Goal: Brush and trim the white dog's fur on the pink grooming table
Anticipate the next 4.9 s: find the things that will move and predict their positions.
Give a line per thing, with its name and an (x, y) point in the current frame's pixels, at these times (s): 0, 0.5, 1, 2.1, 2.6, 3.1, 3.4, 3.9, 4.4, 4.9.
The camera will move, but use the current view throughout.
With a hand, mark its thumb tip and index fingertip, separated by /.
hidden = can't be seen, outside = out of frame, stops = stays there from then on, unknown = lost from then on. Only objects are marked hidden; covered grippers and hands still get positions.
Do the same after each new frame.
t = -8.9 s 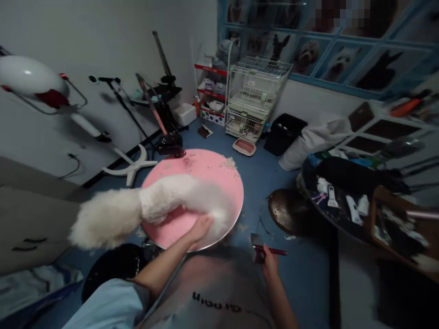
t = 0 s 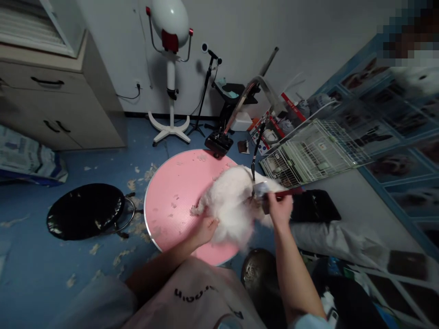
red-handled slicker brush: (272, 195) (248, 209) (244, 217) (221, 247) (234, 208) (241, 210) (233, 214) (275, 202) (244, 203) (233, 214)
right hand: (258, 196)/(262, 198) (253, 206)/(258, 204) (251, 208)/(256, 207) (215, 246)/(213, 259) (243, 202)/(247, 201) (241, 202)/(244, 199) (244, 203)/(247, 202) (261, 199)/(264, 201) (243, 202)/(247, 201) (249, 203)/(251, 201)

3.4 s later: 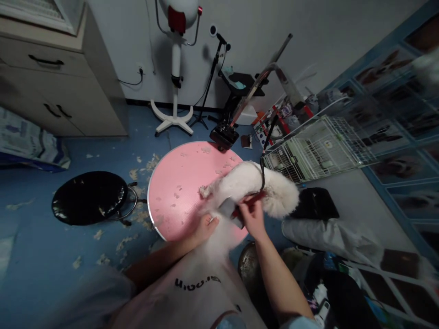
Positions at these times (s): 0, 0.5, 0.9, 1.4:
red-handled slicker brush: (239, 207) (282, 197) (249, 197) (239, 207)
right hand: (250, 197)/(253, 196) (268, 194)/(270, 195) (249, 196)/(253, 195) (255, 197)/(257, 195)

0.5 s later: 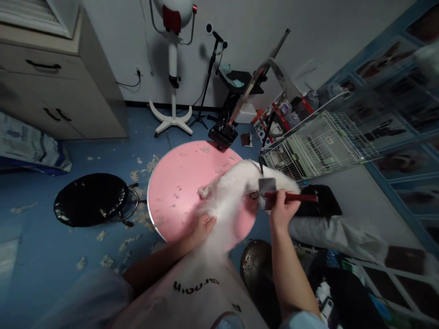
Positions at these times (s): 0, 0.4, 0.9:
red-handled slicker brush: (280, 196) (247, 196) (237, 207)
right hand: (266, 192)/(268, 194) (247, 195)/(251, 194) (253, 196)/(255, 195)

